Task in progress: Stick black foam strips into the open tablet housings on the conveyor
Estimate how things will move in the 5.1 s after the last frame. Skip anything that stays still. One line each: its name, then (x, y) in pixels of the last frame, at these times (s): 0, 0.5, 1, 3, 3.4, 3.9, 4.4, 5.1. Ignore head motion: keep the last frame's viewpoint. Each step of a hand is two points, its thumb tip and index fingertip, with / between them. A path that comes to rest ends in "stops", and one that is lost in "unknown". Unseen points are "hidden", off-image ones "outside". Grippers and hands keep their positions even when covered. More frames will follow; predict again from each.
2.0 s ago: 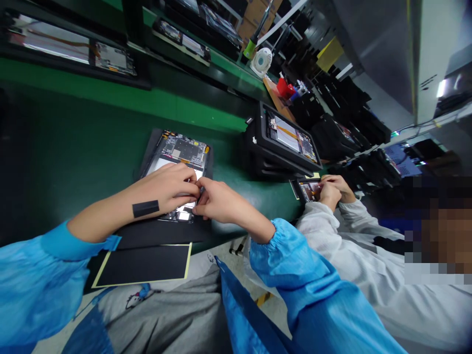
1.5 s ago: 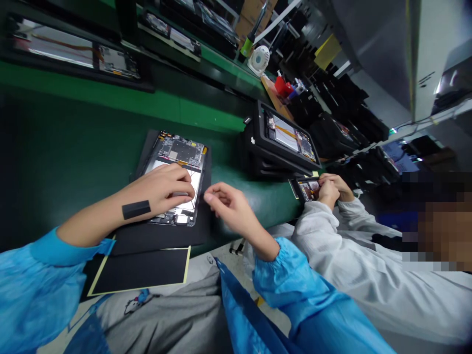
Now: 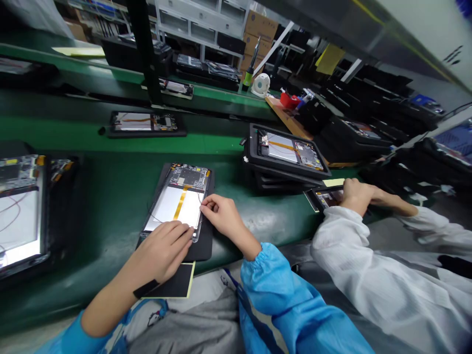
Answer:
wide black foam strip: (146, 288) (156, 281) (156, 234) hidden (212, 199) (208, 195) (206, 188) (212, 193)
left hand: (188, 238)/(197, 234) (194, 235)/(199, 232) (199, 214)/(205, 216) (205, 199)/(209, 197) (209, 196)/(214, 196) (205, 199)/(208, 194) (205, 189)/(209, 191) (196, 205)/(214, 199)
right hand: (201, 208)/(201, 207) (200, 194)/(203, 195) (205, 191)/(203, 193) (202, 190)/(206, 195) (217, 194)/(221, 199) (226, 207)/(228, 192) (205, 237)/(207, 210) (194, 251)/(198, 215)

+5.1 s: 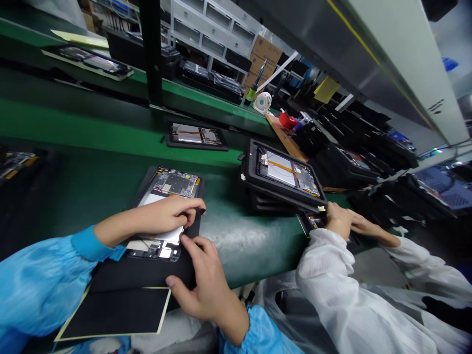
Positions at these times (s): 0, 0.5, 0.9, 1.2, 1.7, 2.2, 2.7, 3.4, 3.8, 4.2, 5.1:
open tablet on black foam pad: (165, 213) (164, 214) (168, 212) (172, 212) (174, 211) (176, 209) (179, 207) (179, 207) (178, 209) (174, 210) (162, 186)
wide black foam strip: (201, 210) (205, 205) (202, 199) (202, 199) (202, 198) (201, 199) (201, 197) (201, 195) (202, 196) (202, 192) (103, 158)
left hand: (180, 223)/(202, 217) (193, 206)/(202, 211) (192, 202)/(202, 204) (191, 201)/(202, 202) (190, 202)/(201, 203) (189, 204)/(203, 202) (189, 203)/(202, 202) (190, 204)/(201, 202) (191, 203)/(202, 203) (189, 203)/(206, 198) (137, 181)/(111, 156)
right hand: (169, 282)/(181, 237) (168, 288)/(179, 241) (192, 233)/(192, 228) (184, 217)/(189, 215) (187, 213)/(191, 213) (184, 212)/(187, 213) (186, 212)/(190, 213) (191, 207)/(195, 207) (172, 238)/(184, 224) (174, 237)/(179, 234) (197, 182)/(202, 180)

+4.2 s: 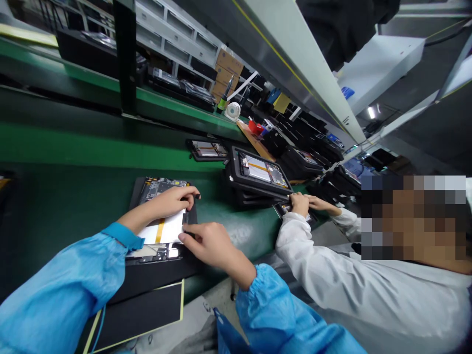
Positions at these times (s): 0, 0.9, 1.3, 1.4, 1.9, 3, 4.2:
open tablet on black foam pad: (162, 219) (145, 196) (155, 145) (164, 136) (174, 112) (156, 105) (156, 105)
open tablet in black foam tray: (209, 149) (209, 149) (209, 149) (209, 149) (209, 149) (209, 127) (160, 221)
wide black foam strip: (197, 196) (96, 173) (142, 123) hidden hidden hidden hidden
left hand: (187, 206)/(199, 201) (135, 192)/(101, 170) (162, 133)/(147, 119) (172, 124)/(162, 114) (206, 125)/(203, 122) (204, 121)/(192, 110) (174, 268)/(162, 244)
right hand: (179, 238)/(181, 236) (193, 186)/(194, 184) (259, 179)/(258, 177) (272, 183)/(271, 181) (296, 201)/(288, 203) (246, 175)/(244, 170) (194, 251)/(187, 254)

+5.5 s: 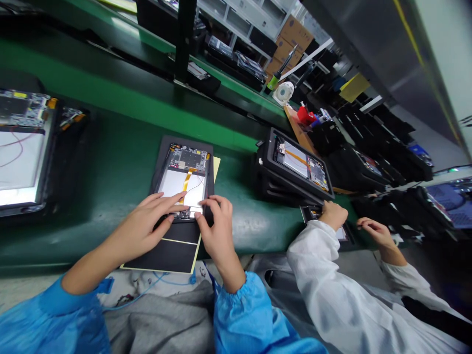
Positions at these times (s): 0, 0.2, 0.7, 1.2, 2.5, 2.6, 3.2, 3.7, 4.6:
left hand: (173, 215)/(186, 198) (176, 218)/(182, 195) (187, 209)/(196, 191) (189, 209)/(199, 192) (186, 212)/(191, 206) (185, 212)/(190, 207) (187, 209)/(190, 205) (182, 210)/(192, 205) (179, 216)/(196, 209)
right hand: (199, 213)/(199, 206) (201, 212)/(217, 192) (196, 214)/(195, 215) (197, 215)/(197, 217) (208, 211)/(207, 209) stops

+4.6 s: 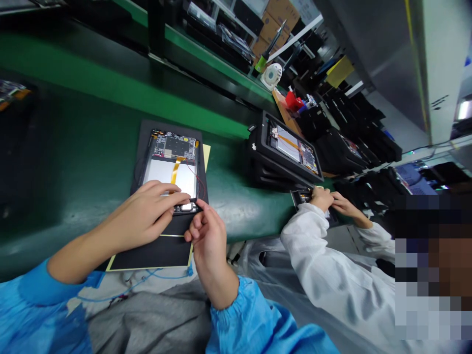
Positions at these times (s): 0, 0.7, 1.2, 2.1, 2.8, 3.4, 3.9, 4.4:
left hand: (171, 208)/(189, 200) (165, 200)/(181, 195) (171, 205)/(183, 200) (168, 208)/(183, 201) (166, 202)/(182, 202) (169, 204)/(181, 202) (168, 202)/(182, 202) (177, 203)/(187, 202)

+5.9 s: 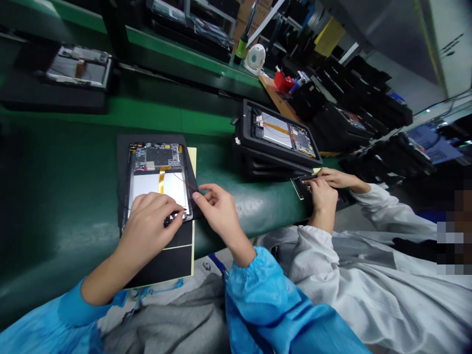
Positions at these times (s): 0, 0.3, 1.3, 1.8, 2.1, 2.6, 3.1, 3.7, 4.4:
open tablet in black foam tray: (158, 184) (158, 183) (160, 183) (160, 182) (162, 183) (164, 186) (160, 190) (155, 194) (145, 192)
left hand: (182, 209)/(180, 214) (181, 209)/(180, 214) (181, 214)/(185, 213) (179, 214)/(189, 214) (175, 215)/(190, 209) (176, 208)/(188, 201) (179, 196)/(188, 192) (179, 189)/(189, 199) (164, 182)/(174, 190)
right hand: (194, 196)/(195, 193) (189, 190)/(190, 194) (184, 189)/(185, 193) (183, 190)/(184, 193) (183, 187)/(185, 178) (193, 184)/(189, 186) (182, 172)/(181, 173) (177, 172)/(184, 173) (167, 148)/(165, 139)

